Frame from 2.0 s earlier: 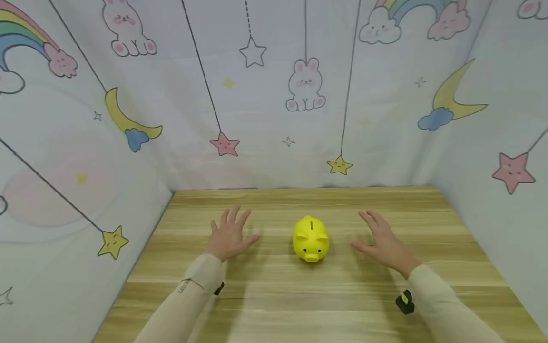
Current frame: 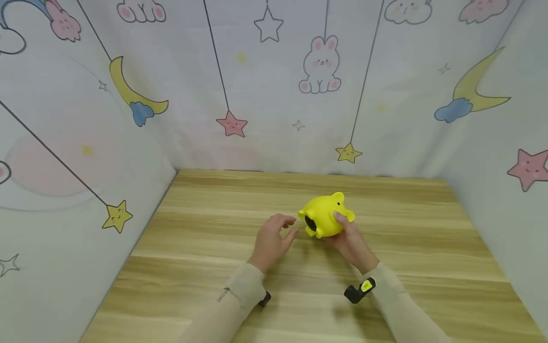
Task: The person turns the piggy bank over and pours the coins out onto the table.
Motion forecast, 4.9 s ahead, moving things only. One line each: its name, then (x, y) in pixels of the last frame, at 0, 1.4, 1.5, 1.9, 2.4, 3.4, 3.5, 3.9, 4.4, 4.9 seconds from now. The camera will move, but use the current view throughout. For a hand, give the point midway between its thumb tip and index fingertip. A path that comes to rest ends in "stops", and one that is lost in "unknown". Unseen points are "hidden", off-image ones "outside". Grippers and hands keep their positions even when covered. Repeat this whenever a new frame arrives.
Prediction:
yellow piggy bank: (326, 215) (323, 226) (323, 226) (321, 227) (321, 228) (323, 227) (323, 228) (325, 227) (328, 226) (332, 228)
round black plug: (310, 223) (311, 226) (310, 226) (308, 225) (307, 225) (309, 225) (309, 225) (306, 223) (279, 214) (259, 224)
left hand: (293, 224) (308, 225) (307, 225) (304, 224) (305, 223) (305, 222) (304, 222) (300, 219) (275, 212) (253, 223)
right hand: (325, 209) (326, 218) (326, 220) (323, 222) (323, 222) (326, 222) (325, 223) (328, 221) (335, 220) (339, 221)

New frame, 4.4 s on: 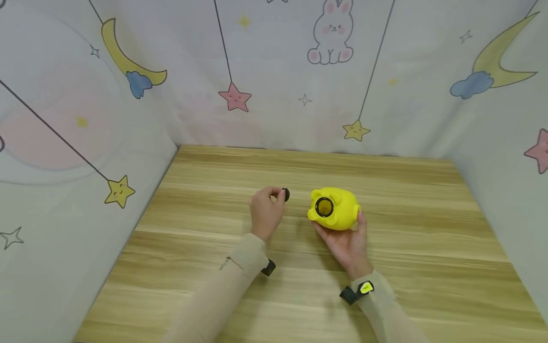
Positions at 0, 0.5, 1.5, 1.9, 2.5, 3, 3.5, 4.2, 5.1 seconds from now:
yellow piggy bank: (334, 208) (338, 209) (341, 210) (340, 210) (344, 201) (348, 196) (338, 205) (328, 214) (325, 216)
round black plug: (285, 194) (264, 204) (255, 210) (250, 207) (253, 211) stops
left hand: (280, 192) (257, 204) (248, 208) (248, 201) (247, 201) (258, 199) (299, 206) (315, 207) (315, 210)
right hand: (341, 202) (345, 202) (347, 203) (347, 202) (347, 194) (346, 192) (335, 199) (324, 212) (329, 211)

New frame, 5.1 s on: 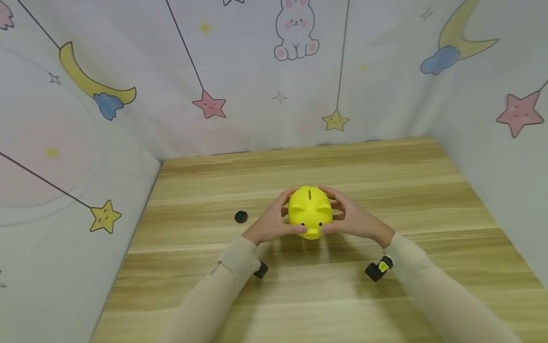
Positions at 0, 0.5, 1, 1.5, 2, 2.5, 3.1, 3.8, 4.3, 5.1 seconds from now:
yellow piggy bank: (310, 212) (308, 210) (308, 208) (307, 207) (308, 207) (309, 202) (308, 197) (308, 199) stops
left hand: (300, 206) (298, 210) (296, 209) (294, 208) (294, 208) (295, 191) (294, 193) (294, 195) stops
right hand: (313, 206) (312, 210) (313, 209) (317, 209) (317, 208) (314, 194) stops

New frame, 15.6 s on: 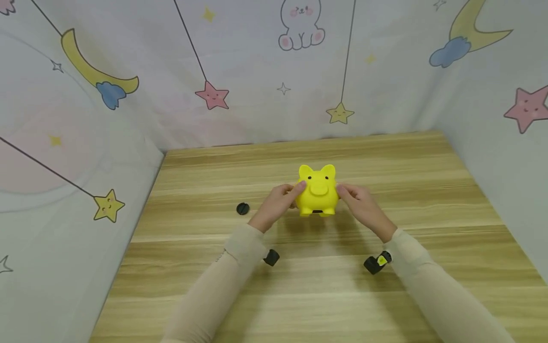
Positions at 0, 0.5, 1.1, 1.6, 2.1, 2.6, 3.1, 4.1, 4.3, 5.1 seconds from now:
yellow piggy bank: (318, 191) (315, 192) (317, 188) (315, 195) (316, 194) (317, 193) (318, 195) (316, 184) (316, 180) (317, 188)
left hand: (299, 189) (296, 191) (299, 182) (297, 195) (298, 194) (299, 194) (298, 190) (297, 183) (297, 175) (298, 187)
right hand: (328, 187) (325, 189) (328, 185) (326, 195) (326, 194) (327, 192) (329, 190) (327, 180) (328, 175) (327, 187)

